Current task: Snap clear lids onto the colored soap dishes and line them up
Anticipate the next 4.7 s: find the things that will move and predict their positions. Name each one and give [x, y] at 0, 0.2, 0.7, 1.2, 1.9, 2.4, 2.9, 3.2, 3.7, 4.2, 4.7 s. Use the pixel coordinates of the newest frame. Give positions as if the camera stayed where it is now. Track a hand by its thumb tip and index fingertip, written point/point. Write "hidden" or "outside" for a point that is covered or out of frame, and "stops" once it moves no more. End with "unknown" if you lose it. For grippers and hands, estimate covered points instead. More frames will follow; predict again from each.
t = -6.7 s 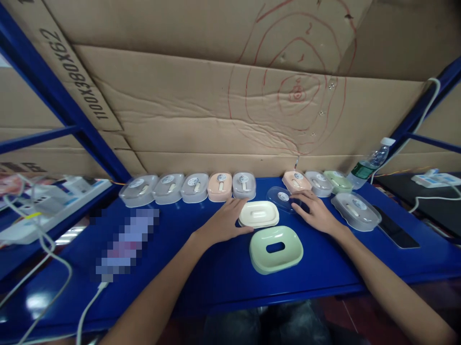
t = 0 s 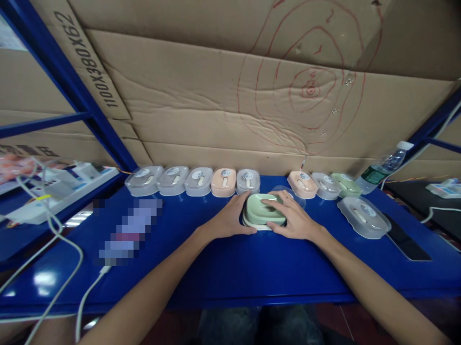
green soap dish tray: [264, 209] [263, 210] [262, 213] [263, 215] [264, 216] [267, 218] [267, 217] [267, 217] [265, 217] [268, 217] [280, 200]
clear lid with sticker: [290, 196] [290, 196] [290, 196] [290, 196] [289, 198] [271, 211] [269, 213] [268, 213] [267, 213] [270, 213] [281, 198]
left hand: [258, 233]/[256, 192] [258, 232]/[255, 192] [259, 233]/[261, 197] [259, 233]/[261, 201] [257, 234]/[259, 200] [262, 235]/[260, 200] [262, 235]/[260, 201] [262, 235]/[260, 201] [262, 234]/[260, 194] [262, 233]/[262, 194] [262, 229]/[258, 192]
right hand: [267, 225]/[260, 203] [266, 227]/[259, 204] [265, 230]/[258, 207] [269, 222]/[263, 199] [286, 210]/[283, 196] [272, 226]/[262, 204] [273, 229]/[259, 209] [272, 230]/[259, 210] [268, 231]/[258, 212] [270, 233]/[260, 207] [275, 212]/[280, 193]

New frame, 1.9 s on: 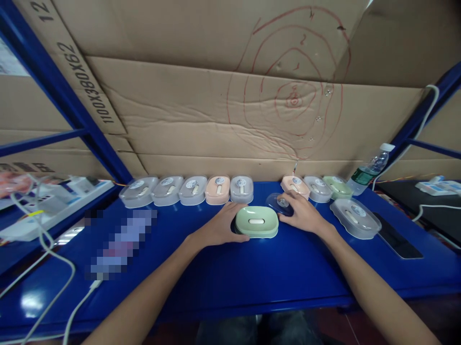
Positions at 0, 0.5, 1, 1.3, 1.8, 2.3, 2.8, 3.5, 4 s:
green soap dish tray: [257, 221] [260, 223] [260, 222] [260, 223] [258, 222] [261, 222] [273, 206] [273, 190] [305, 220]
clear lid with sticker: [282, 203] [262, 216] [262, 218] [260, 219] [259, 218] [262, 218] [273, 203] [273, 187] [306, 216]
right hand: [280, 214]/[276, 201] [265, 231]/[255, 210] [267, 234]/[252, 215] [266, 235]/[252, 216] [262, 237]/[252, 218] [264, 239]/[253, 213] [269, 217]/[273, 198] [265, 196]/[272, 185] [296, 228]/[303, 217]

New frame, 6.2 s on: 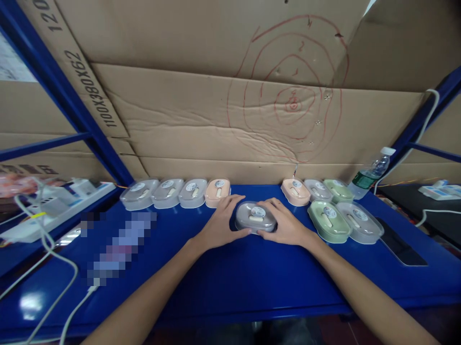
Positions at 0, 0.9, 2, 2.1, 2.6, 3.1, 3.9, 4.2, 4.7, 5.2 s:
gray soap dish tray: [255, 218] [254, 230] [255, 230] [255, 230] [251, 229] [257, 211] [281, 197] [280, 198] [255, 227] [253, 228]
cream soap dish base: hidden hidden hidden hidden hidden [254, 233] [254, 231] [255, 232] [250, 242] hidden
clear lid with sticker: [256, 214] [258, 215] [266, 203] [266, 202] [262, 201] stops
left hand: [251, 230]/[247, 199] [254, 252]/[248, 198] [247, 250]/[250, 216] [248, 251]/[250, 216] [249, 250]/[249, 211] [250, 251]/[249, 206] [247, 251]/[249, 207] [246, 250]/[248, 206] [246, 251]/[244, 202] [246, 250]/[246, 205]
right hand: [261, 233]/[255, 206] [258, 231]/[255, 206] [267, 207]/[266, 196] [268, 205]/[266, 195] [247, 249]/[242, 218] [257, 218]/[255, 202] [296, 185]/[268, 191] [294, 187]/[270, 190] [254, 245]/[248, 214] [251, 248]/[246, 225]

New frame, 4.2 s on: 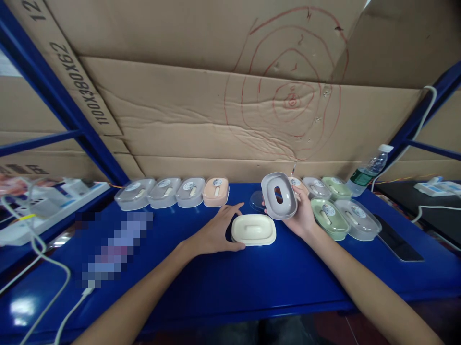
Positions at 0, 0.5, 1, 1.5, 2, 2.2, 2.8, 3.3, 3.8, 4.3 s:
gray soap dish tray: [279, 196] [254, 225] [252, 227] [251, 228] [254, 228] [253, 228] [253, 228] [254, 228] [253, 229] [285, 224]
cream soap dish base: [254, 230] [249, 241] hidden hidden hidden hidden hidden hidden hidden hidden
clear lid with sticker: [256, 201] [256, 201] [256, 201] [256, 201] [265, 201] [267, 200] [253, 221] [253, 224] [253, 225] [285, 221]
left hand: [245, 249]/[247, 205] [245, 250]/[242, 200] [245, 249]/[245, 203] [245, 250]/[249, 215] [246, 249]/[249, 213] [245, 248]/[249, 213] [247, 248]/[245, 208] [246, 248]/[246, 210] [245, 247]/[247, 211] [248, 245]/[247, 206]
right hand: [293, 185]/[268, 188] [253, 243]/[247, 213] [250, 247]/[245, 224] [250, 252]/[244, 225] [267, 211]/[266, 199] [268, 206]/[270, 195] [258, 232]/[251, 209] [260, 240]/[248, 215] [258, 244]/[247, 215] [278, 237]/[282, 217]

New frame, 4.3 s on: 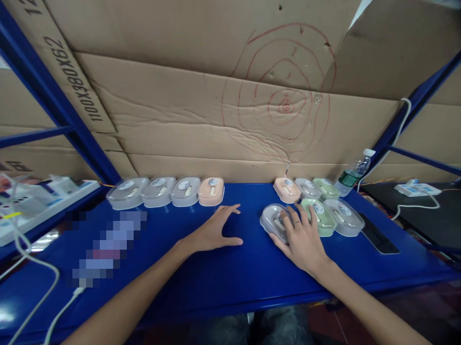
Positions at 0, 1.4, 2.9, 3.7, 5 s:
gray soap dish tray: [278, 222] [290, 214] [294, 218] stops
clear lid with sticker: [278, 218] [290, 210] [294, 213] stops
peach soap dish: [211, 192] [214, 197] [241, 220] [241, 222] [243, 224]
clear lid with sticker: [212, 187] [214, 191] [241, 216] [242, 217] [250, 196]
left hand: [243, 243]/[242, 205] [224, 208]/[222, 198] [241, 238]/[238, 203] [240, 239]/[236, 198] [238, 241]/[239, 212]
right hand: [271, 234]/[275, 216] [282, 219]/[292, 205] [241, 237]/[244, 204] [240, 237]/[239, 205] [261, 194]/[252, 193]

